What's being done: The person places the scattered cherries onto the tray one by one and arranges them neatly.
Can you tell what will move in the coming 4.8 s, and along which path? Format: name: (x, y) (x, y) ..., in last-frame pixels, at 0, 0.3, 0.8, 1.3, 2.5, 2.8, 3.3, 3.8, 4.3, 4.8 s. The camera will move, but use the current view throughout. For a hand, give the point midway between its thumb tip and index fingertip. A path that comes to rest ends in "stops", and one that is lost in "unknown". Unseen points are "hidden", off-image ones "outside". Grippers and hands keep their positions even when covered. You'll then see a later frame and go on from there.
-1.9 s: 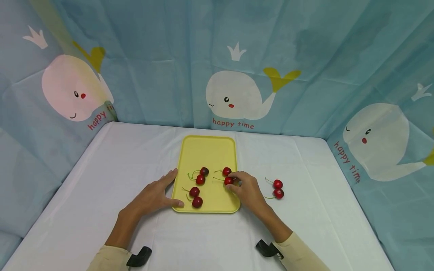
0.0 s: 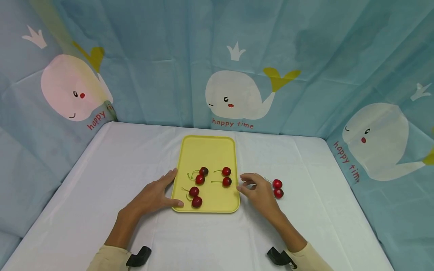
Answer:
red cherry with stem: (279, 193) (279, 193) hidden hidden (277, 193) (277, 193) (277, 194) (274, 192) (268, 189) (259, 187)
right hand: (235, 184) (241, 185) (253, 185) (263, 188) (276, 192) (275, 194) (275, 196) (271, 195) (265, 191) (255, 190)

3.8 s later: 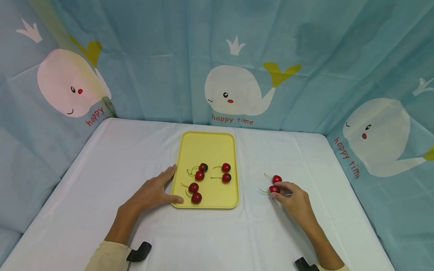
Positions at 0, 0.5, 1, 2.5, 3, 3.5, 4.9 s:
red cherry with stem: (274, 189) (268, 186) (258, 184) (234, 186) (230, 187) (226, 188) (226, 189)
right hand: (271, 191) (264, 188) (255, 186) (230, 189) (224, 190) (221, 191) (235, 185)

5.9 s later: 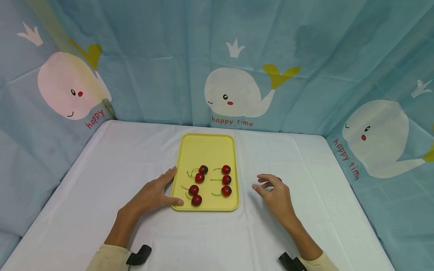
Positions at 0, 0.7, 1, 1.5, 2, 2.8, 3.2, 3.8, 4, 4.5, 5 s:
red cherry with stem: (279, 179) (279, 179) (279, 179) (277, 181) (277, 181) (276, 182) (272, 182) (264, 183) (261, 185) (254, 188) (246, 193)
right hand: (252, 183) (267, 181) (271, 180) (274, 180) (272, 182) (272, 183) (268, 183) (261, 185) (257, 186) (251, 190) (241, 196)

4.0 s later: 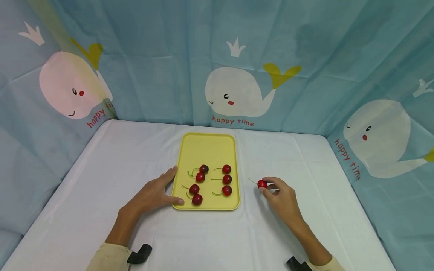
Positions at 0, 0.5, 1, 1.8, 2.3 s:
red cherry with stem: (262, 184) (255, 187) (246, 192) (234, 199) (229, 202)
right hand: (258, 186) (251, 190) (241, 195) (228, 203) (223, 207)

